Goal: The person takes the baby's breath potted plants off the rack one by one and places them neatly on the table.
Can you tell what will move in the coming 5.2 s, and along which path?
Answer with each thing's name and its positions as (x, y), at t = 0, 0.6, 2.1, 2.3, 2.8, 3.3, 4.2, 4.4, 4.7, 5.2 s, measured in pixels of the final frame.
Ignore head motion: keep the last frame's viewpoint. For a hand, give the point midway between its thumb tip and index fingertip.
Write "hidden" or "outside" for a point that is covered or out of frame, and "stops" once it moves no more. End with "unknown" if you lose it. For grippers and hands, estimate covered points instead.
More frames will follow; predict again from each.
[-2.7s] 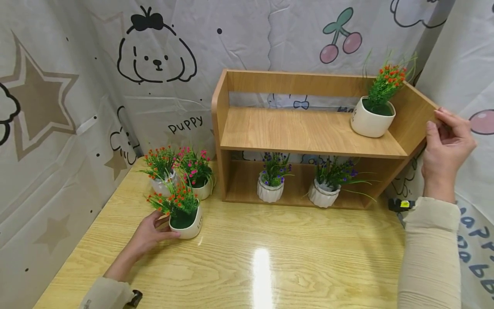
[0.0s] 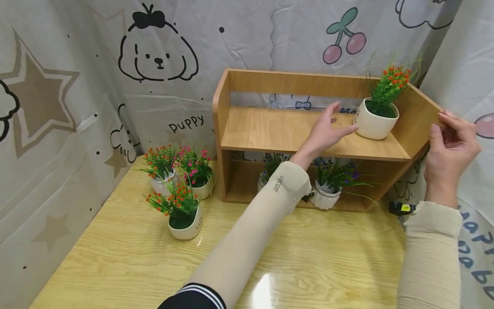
orange-flowered plant in smooth white pot: (381, 108) (380, 108) (375, 113) (372, 115) (365, 117) (356, 115) (323, 112) (316, 112) (304, 116) (270, 125)
left hand: (344, 114) (365, 115) (363, 124) (359, 126) (353, 128) (344, 127) (309, 126) (301, 128) (289, 131) (256, 140)

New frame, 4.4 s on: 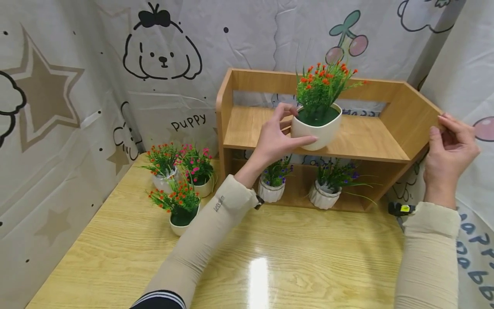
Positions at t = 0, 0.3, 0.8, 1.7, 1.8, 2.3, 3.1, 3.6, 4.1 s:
orange-flowered plant in smooth white pot: (318, 112) (306, 115) (273, 124) (196, 150) (192, 151) (162, 153) (132, 157) (135, 167) (132, 180)
left hand: (303, 127) (291, 130) (258, 139) (186, 166) (180, 168) (154, 171) (128, 173) (130, 183) (129, 193)

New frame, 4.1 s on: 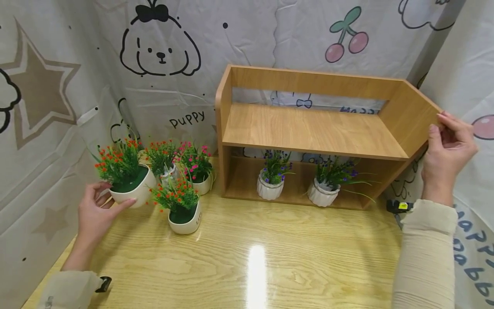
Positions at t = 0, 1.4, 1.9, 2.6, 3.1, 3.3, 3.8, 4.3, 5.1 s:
orange-flowered plant in smooth white pot: (130, 178) (145, 202) stops
left hand: (126, 191) (140, 205) (143, 210) (145, 210) (145, 211) (144, 211) (141, 212) (126, 197) (196, 167)

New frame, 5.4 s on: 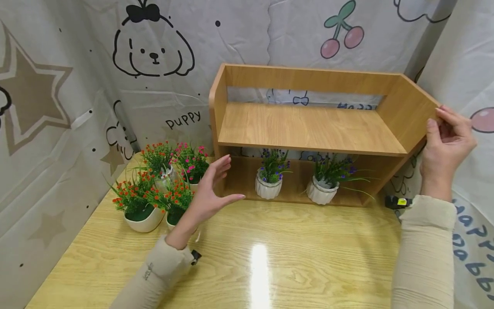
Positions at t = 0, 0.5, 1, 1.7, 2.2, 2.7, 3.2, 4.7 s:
purple-flowered plant in ribbed white pot: (270, 178) (270, 178) (270, 177) (271, 178) (270, 178) (267, 180) (260, 188) (232, 211)
left hand: (235, 175) (258, 176) (266, 177) (268, 178) (269, 180) (265, 180) (258, 188) (231, 211)

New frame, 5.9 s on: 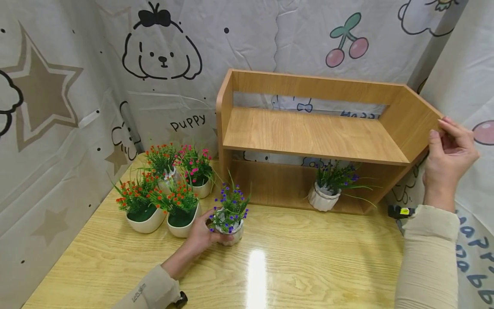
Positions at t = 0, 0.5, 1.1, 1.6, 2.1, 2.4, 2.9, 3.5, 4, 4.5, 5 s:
left hand: (229, 219) (229, 220) (229, 220) (229, 220) (226, 207) (226, 195) (219, 130) (223, 95) (229, 101) stops
right hand: (430, 125) (430, 126) (430, 126) (430, 126) (430, 126) (430, 125) (429, 126) (389, 158) (347, 188) (334, 199) (326, 194)

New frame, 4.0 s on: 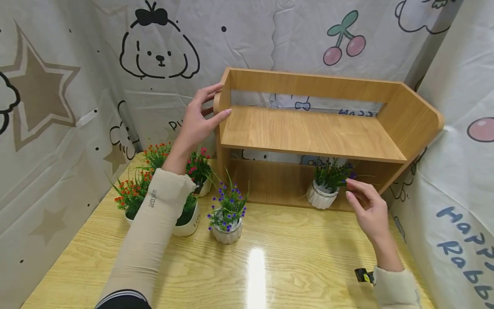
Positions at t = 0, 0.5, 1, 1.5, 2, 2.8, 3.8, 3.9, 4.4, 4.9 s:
purple-flowered plant in ribbed white pot: (325, 186) (325, 186) (325, 186) (325, 186) (325, 186) (317, 189) (291, 202) (288, 204) (278, 214) (272, 219)
right hand: (344, 186) (332, 197) (324, 192) (321, 191) (322, 188) (315, 191) (293, 204) (290, 206) (281, 215) (275, 221)

